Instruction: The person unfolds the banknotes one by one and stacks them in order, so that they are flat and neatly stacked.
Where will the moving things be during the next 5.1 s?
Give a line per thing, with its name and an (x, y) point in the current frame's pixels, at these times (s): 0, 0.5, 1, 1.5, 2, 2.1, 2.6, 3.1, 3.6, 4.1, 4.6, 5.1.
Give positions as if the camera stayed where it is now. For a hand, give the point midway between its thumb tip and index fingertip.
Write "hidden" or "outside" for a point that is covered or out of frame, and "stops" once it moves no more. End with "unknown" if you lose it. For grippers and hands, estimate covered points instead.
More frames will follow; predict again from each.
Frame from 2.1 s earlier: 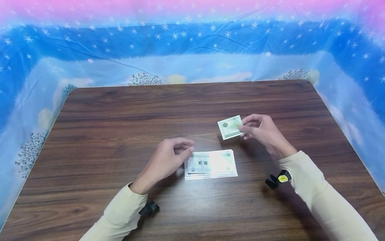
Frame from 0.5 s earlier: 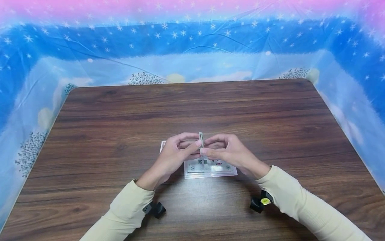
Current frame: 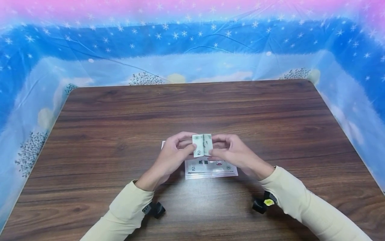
green banknote: (203, 145) (207, 145) (210, 146) (211, 151) (211, 160) stops
left hand: (194, 141) (191, 141) (189, 143) (189, 149) (190, 157) (191, 157) (190, 158) (176, 154) (167, 155) (180, 157) (191, 173) (192, 168)
right hand: (203, 146) (212, 144) (217, 145) (225, 151) (226, 157) (226, 159) (223, 158) (221, 150) (218, 145) (221, 149) stops

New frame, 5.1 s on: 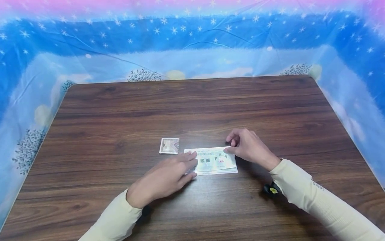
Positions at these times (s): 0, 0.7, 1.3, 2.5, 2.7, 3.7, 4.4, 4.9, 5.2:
brown banknote: (170, 145) (170, 143) (179, 134) (186, 129) (189, 130) (195, 136) (204, 142) (210, 153) (212, 157)
left hand: (192, 166) (168, 154) (177, 146) (173, 130) (173, 128) (192, 134) (191, 140) (195, 148) (197, 152)
right hand: (222, 146) (195, 134) (186, 129) (189, 124) (193, 126) (191, 139) (209, 141) (219, 151) (220, 155)

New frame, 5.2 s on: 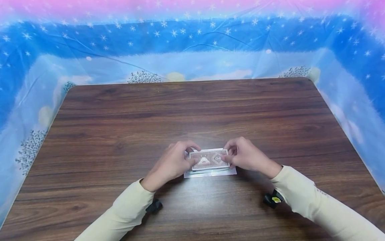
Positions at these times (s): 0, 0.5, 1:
left hand: (196, 154) (195, 158) (194, 172)

